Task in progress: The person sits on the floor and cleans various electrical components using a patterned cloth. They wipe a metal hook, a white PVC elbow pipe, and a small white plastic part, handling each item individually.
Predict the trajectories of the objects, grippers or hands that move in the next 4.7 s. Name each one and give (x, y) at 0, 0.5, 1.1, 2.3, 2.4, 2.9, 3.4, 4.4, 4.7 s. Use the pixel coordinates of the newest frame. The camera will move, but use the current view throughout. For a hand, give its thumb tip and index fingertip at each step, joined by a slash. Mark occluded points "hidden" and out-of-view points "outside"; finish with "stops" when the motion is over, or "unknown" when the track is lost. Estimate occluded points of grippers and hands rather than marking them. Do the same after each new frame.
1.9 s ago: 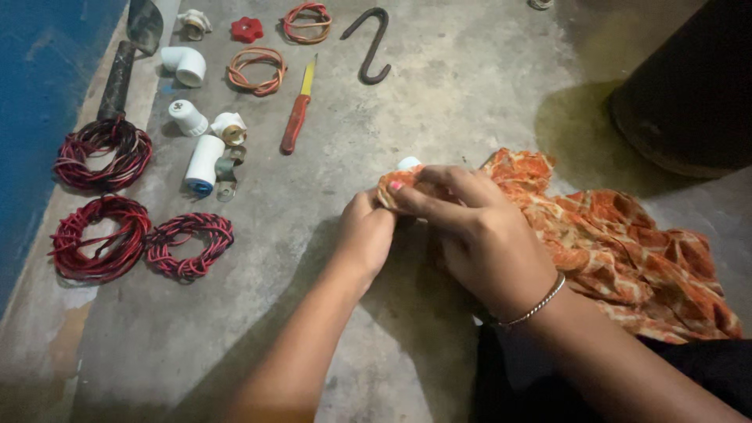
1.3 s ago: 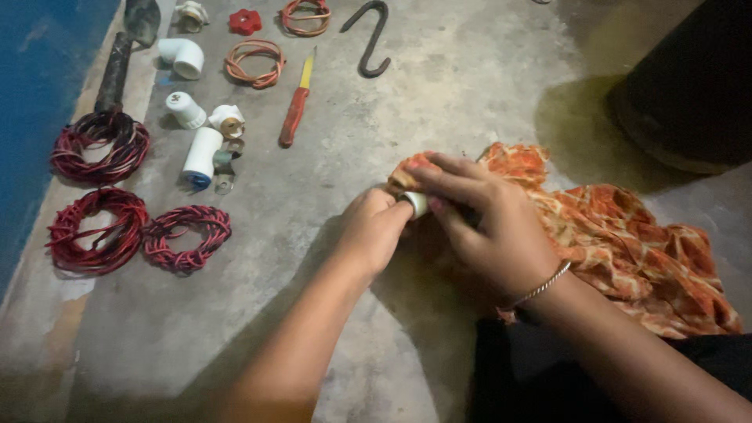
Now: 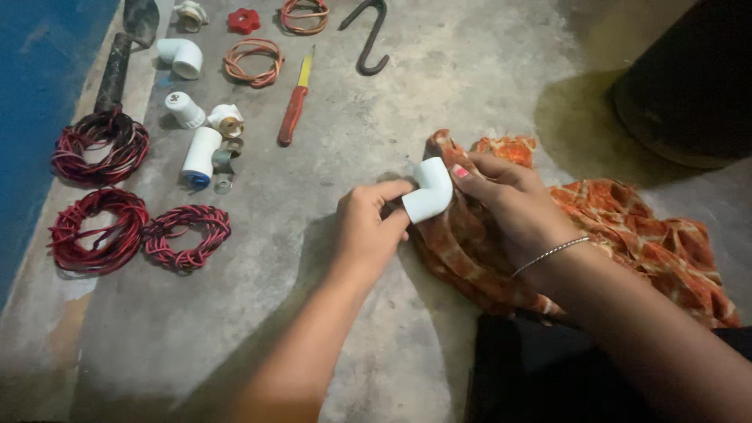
white PVC elbow pipe: (431, 192) (430, 198) (428, 204) (409, 200) (411, 199) (421, 196) hidden hidden (415, 197)
orange patterned cloth: (587, 235) (590, 244) (597, 236) (590, 252) (589, 250) (583, 244) (589, 246) (568, 256) (575, 248)
left hand: (406, 210)/(420, 193) (403, 194)/(414, 202) (421, 211)/(424, 225) (410, 201)/(419, 202) (398, 205)/(413, 205) (410, 213)/(421, 208) (398, 202)/(409, 197) (401, 205)/(412, 193) (408, 198)/(405, 197)
right hand: (458, 170)/(438, 168) (430, 216)/(405, 181) (455, 171)/(421, 169) (433, 189)/(411, 157) (422, 218)/(394, 177) (447, 170)/(415, 171) (410, 220)/(398, 169) (422, 211)/(398, 167) (438, 171)/(413, 176)

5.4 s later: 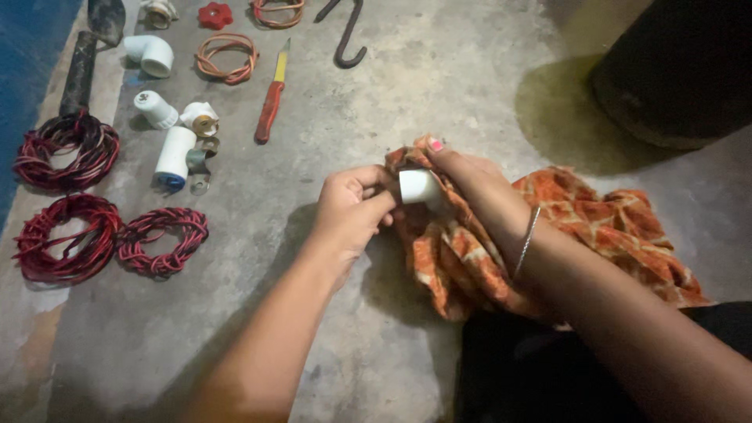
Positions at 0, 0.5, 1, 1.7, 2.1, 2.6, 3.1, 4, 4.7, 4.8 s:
white PVC elbow pipe: (416, 188) (407, 196) (425, 209) (412, 201) (418, 168) (416, 177) (415, 187) (412, 185) (412, 190) (412, 191)
orange patterned cloth: (552, 229) (558, 231) (567, 233) (568, 230) (571, 238) (568, 238) (558, 238) (561, 237) (562, 239) (565, 241)
left hand: (403, 191)/(405, 195) (407, 179)/(414, 196) (424, 198)/(418, 212) (409, 203)/(416, 201) (398, 184)/(410, 196) (386, 185)/(401, 185) (402, 195)/(412, 193) (405, 185)/(413, 200) (416, 187)/(425, 197) (403, 187)/(419, 197)
right hand: (430, 144)/(398, 168) (414, 181)/(406, 158) (427, 173)/(433, 190) (415, 169)/(416, 180) (441, 136)/(418, 143) (398, 201)/(378, 157) (434, 147)/(408, 166) (417, 170)/(419, 153) (425, 165)/(438, 162) (420, 173)/(430, 160)

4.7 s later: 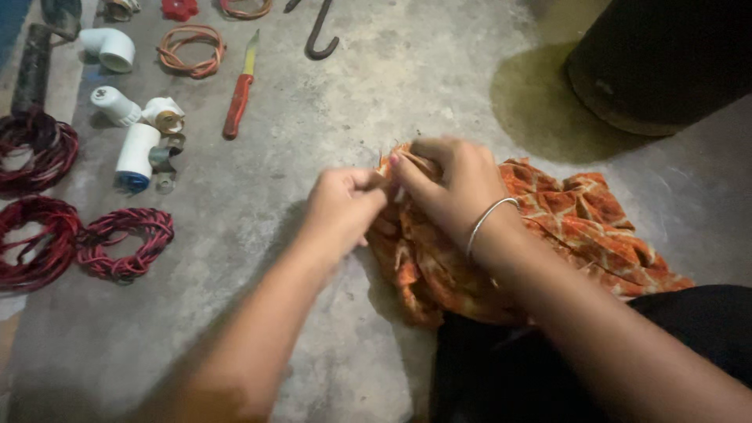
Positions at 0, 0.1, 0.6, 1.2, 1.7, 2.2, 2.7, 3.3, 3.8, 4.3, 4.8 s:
white PVC elbow pipe: (386, 188) (386, 188) (386, 192) (384, 187) (392, 152) (416, 158) (427, 154) (440, 148) (407, 153) (410, 129) (413, 106)
orange patterned cloth: (535, 233) (537, 234) (535, 233) (535, 234) (541, 225) (481, 253) (550, 231) (484, 250) (546, 236) (555, 236) (484, 237)
left hand: (390, 184)/(400, 194) (377, 184)/(394, 194) (387, 182)/(388, 180) (384, 174)/(382, 178) (391, 159)/(395, 167) (400, 153)/(397, 155) (404, 156)/(405, 144) (437, 163)/(424, 148) (402, 172)/(409, 171) (424, 140)/(434, 123) (384, 123)/(374, 117)
right hand: (398, 161)/(412, 158) (392, 169)/(402, 156) (390, 165)/(393, 160) (394, 165)/(395, 168) (409, 119)/(401, 112) (435, 106)/(398, 136) (422, 112)/(400, 115) (451, 115)/(428, 127) (425, 118)/(412, 87) (440, 119)/(426, 129) (491, 93)/(453, 124)

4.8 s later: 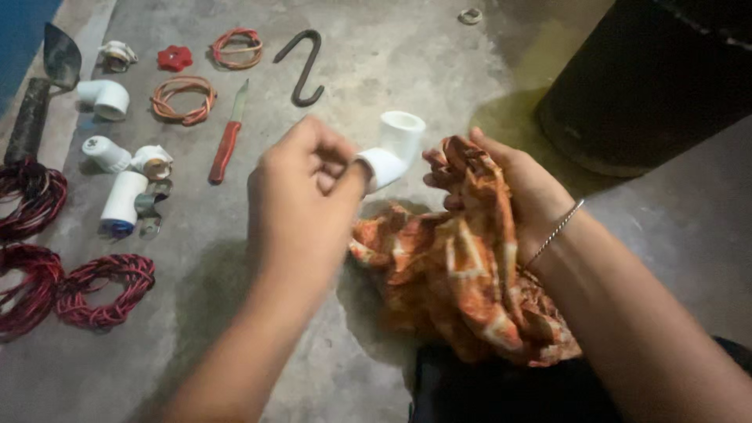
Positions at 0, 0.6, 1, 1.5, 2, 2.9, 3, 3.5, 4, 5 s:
white PVC elbow pipe: (394, 150) (420, 166) (369, 133) (420, 207) (419, 198) (378, 170) (389, 172) (397, 178) (380, 171) (378, 169)
orange patterned cloth: (468, 270) (475, 264) (464, 259) (473, 262) (465, 286) (461, 292) (462, 293) (458, 296) (443, 296) (449, 288)
left hand: (366, 166)/(357, 160) (420, 189)/(433, 173) (375, 157)/(387, 152) (399, 220)/(410, 207) (389, 190)/(402, 184) (389, 180)/(377, 144) (393, 193)/(383, 146) (386, 171)/(399, 168) (380, 179)/(370, 139) (392, 176)/(372, 140)
right hand: (469, 134)/(435, 161) (479, 125)/(457, 130) (471, 143)/(438, 182) (491, 103)/(460, 118) (442, 164)/(422, 149) (415, 216)/(395, 191) (419, 218)/(394, 196) (415, 201)/(413, 186) (409, 193)/(381, 177) (418, 195)/(382, 190)

